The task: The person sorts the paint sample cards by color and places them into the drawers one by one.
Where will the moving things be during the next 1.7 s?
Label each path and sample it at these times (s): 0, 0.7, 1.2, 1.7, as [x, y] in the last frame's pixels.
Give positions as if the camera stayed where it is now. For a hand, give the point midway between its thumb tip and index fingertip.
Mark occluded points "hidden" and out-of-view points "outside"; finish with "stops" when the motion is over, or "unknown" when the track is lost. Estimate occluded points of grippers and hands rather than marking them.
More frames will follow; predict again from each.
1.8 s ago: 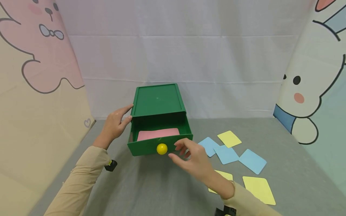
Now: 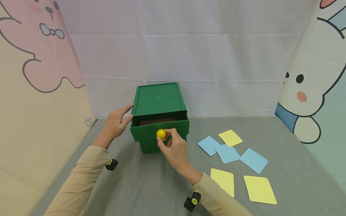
green top drawer with yellow knob: [161, 130] [160, 122] stops
right hand: [160, 136] [159, 127] stops

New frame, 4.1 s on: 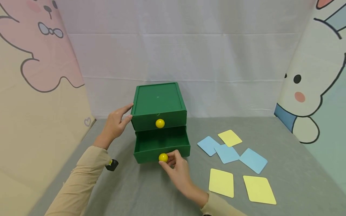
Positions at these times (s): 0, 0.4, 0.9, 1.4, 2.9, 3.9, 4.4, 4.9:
light blue paint sample card: [227, 153] [227, 153] [227, 153] [227, 153] [227, 153] [225, 153] [222, 153] [219, 149]
right hand: [161, 159] [162, 165] [162, 166] [178, 169] [228, 156] [233, 151] [228, 150] [225, 143]

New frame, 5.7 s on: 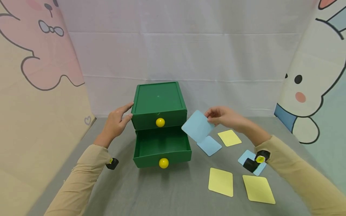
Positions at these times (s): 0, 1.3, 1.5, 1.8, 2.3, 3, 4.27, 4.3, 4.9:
light blue paint sample card: [198, 127] [154, 147] [154, 148] [154, 148] stops
right hand: [206, 120] [159, 139] [159, 141] [159, 141] [162, 139] [196, 128] [257, 161] stops

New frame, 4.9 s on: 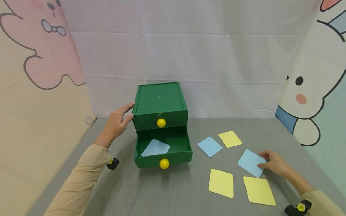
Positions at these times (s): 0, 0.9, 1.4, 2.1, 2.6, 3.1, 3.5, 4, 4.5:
light blue paint sample card: [252, 163] [242, 146] [221, 133] [183, 134] [167, 142] [163, 146] [163, 147] stops
right hand: [258, 161] [249, 138] [228, 125] [190, 125] [172, 133] [168, 139] [167, 141] [167, 141] [170, 135]

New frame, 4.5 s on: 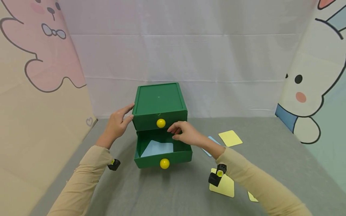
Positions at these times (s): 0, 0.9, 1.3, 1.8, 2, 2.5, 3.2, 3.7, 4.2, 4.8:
light blue paint sample card: [210, 146] [210, 146] [209, 146] [209, 146] [209, 146] [210, 143] [211, 126] [198, 120] [175, 135] [167, 144]
right hand: [170, 135] [207, 136] [212, 143] [213, 146] [214, 145] [219, 139] [221, 120] [206, 113] [183, 126] [174, 138]

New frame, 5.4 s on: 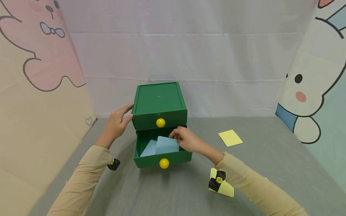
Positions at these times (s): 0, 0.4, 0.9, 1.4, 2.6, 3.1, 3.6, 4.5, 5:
green middle drawer with yellow knob: [163, 160] [163, 160] [163, 160] [163, 160] [163, 158] [162, 150] [162, 142] [161, 135] [161, 134]
right hand: [174, 139] [174, 138] [177, 136] [172, 161] [163, 164] [161, 156] [162, 147] [161, 138] [161, 137]

